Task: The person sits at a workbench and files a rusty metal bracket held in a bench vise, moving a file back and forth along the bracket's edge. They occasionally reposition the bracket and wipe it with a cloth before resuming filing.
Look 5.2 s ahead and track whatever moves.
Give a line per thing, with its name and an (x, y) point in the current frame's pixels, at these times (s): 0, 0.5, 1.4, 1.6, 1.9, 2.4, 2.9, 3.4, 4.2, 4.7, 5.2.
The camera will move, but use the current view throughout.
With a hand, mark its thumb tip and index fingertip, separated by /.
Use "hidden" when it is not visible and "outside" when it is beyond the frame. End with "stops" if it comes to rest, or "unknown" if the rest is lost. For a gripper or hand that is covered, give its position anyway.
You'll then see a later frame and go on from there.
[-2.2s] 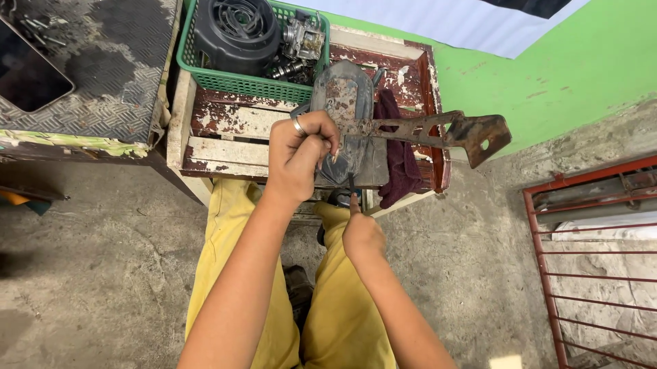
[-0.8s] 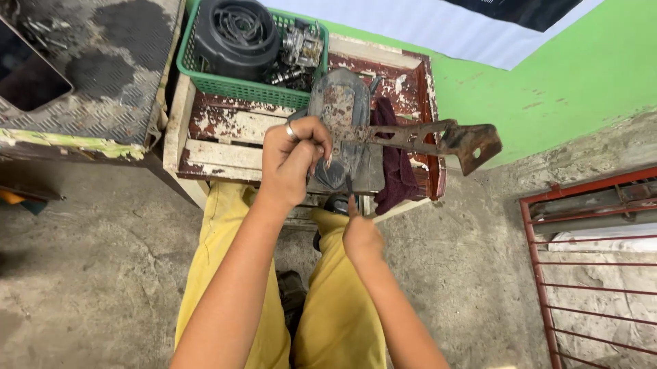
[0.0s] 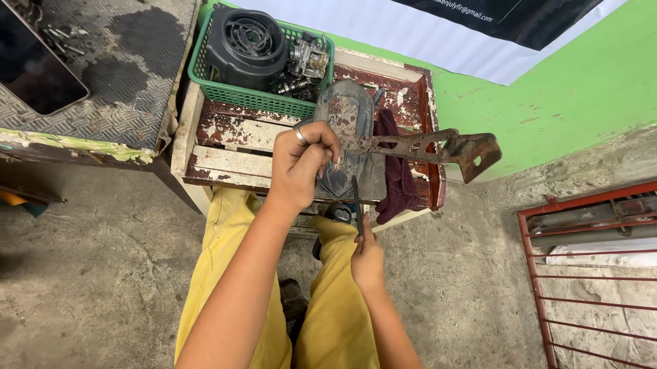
thin dark metal file: (359, 213) (352, 213) (352, 209) (357, 204) (354, 207) (352, 211) (358, 201) (359, 197) (362, 189) stops
right hand: (365, 239)/(368, 217) (352, 230)/(343, 241) (351, 221)/(349, 243) (357, 213)/(355, 233) (354, 217)/(352, 237) (355, 222)/(352, 241) (359, 211)/(356, 230) (361, 204)/(357, 222) (363, 197)/(360, 215) (364, 188)/(361, 205) (364, 195)/(361, 213)

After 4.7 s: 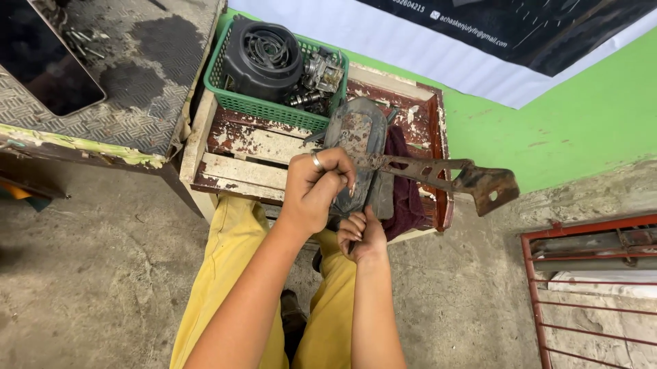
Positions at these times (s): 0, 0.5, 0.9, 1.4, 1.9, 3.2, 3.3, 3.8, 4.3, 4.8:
thin dark metal file: (370, 199) (367, 203) (362, 221) (361, 231) (373, 217) (362, 223) (362, 223) (361, 226) (366, 218) (364, 215)
right hand: (369, 204)/(366, 222) (369, 211)/(365, 229) (364, 229)/(361, 250) (360, 243)/(353, 251) (371, 248)/(371, 226) (360, 250)/(366, 229) (360, 248)/(364, 228) (357, 252)/(361, 231) (363, 244)/(368, 223) (361, 239)/(366, 220)

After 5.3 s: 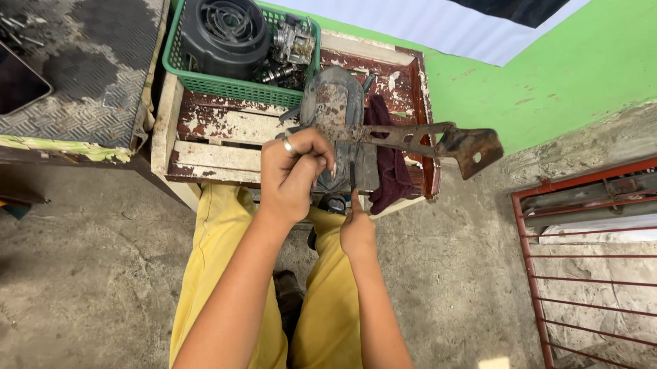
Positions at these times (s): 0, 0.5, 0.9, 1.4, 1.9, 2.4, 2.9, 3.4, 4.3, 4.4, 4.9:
thin dark metal file: (353, 189) (356, 185) (356, 188) (354, 186) (355, 189) (350, 200) (342, 209) (342, 200) (350, 191) (348, 193) (347, 186)
rusty muffler with metal bracket: (345, 133) (350, 133) (353, 136) (347, 137) (346, 133) (341, 130) (337, 129) (338, 126) (332, 125) (327, 126) (329, 131)
right hand: (353, 211)/(356, 192) (357, 210)/(358, 190) (354, 216)/(356, 194) (352, 212)/(356, 188) (354, 217)/(359, 193) (349, 234)/(353, 208) (347, 251)/(347, 215) (339, 229)/(343, 206) (354, 227)/(353, 200) (352, 228)/(349, 204) (349, 226)/(350, 192)

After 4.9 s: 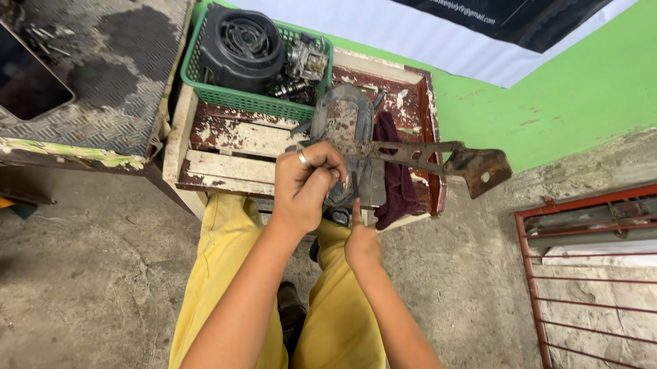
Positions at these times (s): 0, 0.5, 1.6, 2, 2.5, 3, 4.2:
thin dark metal file: (356, 199) (352, 195) (352, 191) (369, 190) (353, 192) (360, 188) (363, 182)
right hand: (357, 240)/(359, 205) (352, 233)/(356, 201) (345, 205)/(347, 192) (361, 215)/(369, 195) (349, 211)/(351, 194) (358, 211)/(359, 191) (359, 204)/(361, 185)

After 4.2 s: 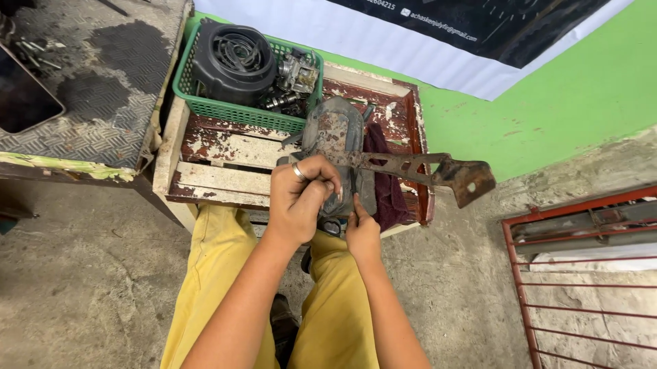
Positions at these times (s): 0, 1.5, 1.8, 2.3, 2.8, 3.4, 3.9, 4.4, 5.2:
thin dark metal file: (355, 193) (402, 194) (378, 191) stops
maroon cloth: (387, 189) (387, 189) (397, 182) (417, 207) (408, 259) (340, 190) (327, 216) (344, 187) (327, 220)
rusty muffler with metal bracket: (345, 160) (370, 161) (370, 155) (366, 151) (359, 157) (351, 154) (354, 149) (353, 147) (348, 154)
right hand: (353, 215)/(355, 196) (370, 208)/(375, 192) (394, 200)/(402, 186) (441, 206)/(438, 203) (420, 232)/(417, 222) (335, 224)/(326, 198) (322, 211)/(329, 202) (342, 194)/(349, 184) (332, 204)/(341, 206)

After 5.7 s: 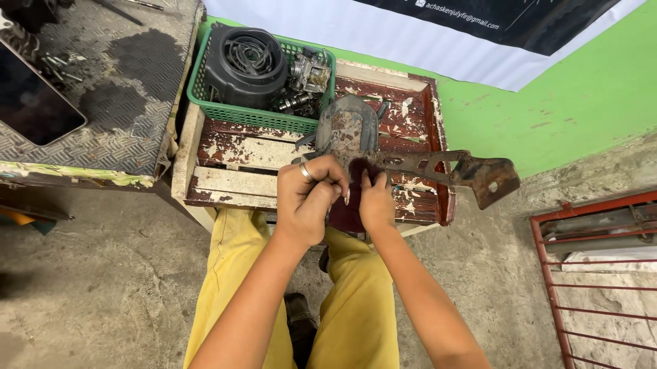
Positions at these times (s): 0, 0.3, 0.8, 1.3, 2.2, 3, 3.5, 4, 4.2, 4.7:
maroon cloth: (351, 200) (353, 224) (353, 220) (355, 202) (347, 231) (337, 200) (337, 178) (353, 233) (337, 202) (337, 216)
rusty muffler with metal bracket: (358, 159) (355, 158) (356, 154) (350, 147) (355, 149) (363, 148) (371, 147) (368, 146) (372, 146) (372, 151)
right hand: (367, 191)/(367, 175) (348, 205)/(346, 199) (362, 194)/(360, 182) (360, 194)/(372, 191) (369, 199)/(366, 178) (329, 198)/(324, 199) (327, 191)/(326, 196) (358, 176)/(357, 176) (329, 191)/(330, 192) (326, 197)/(327, 211)

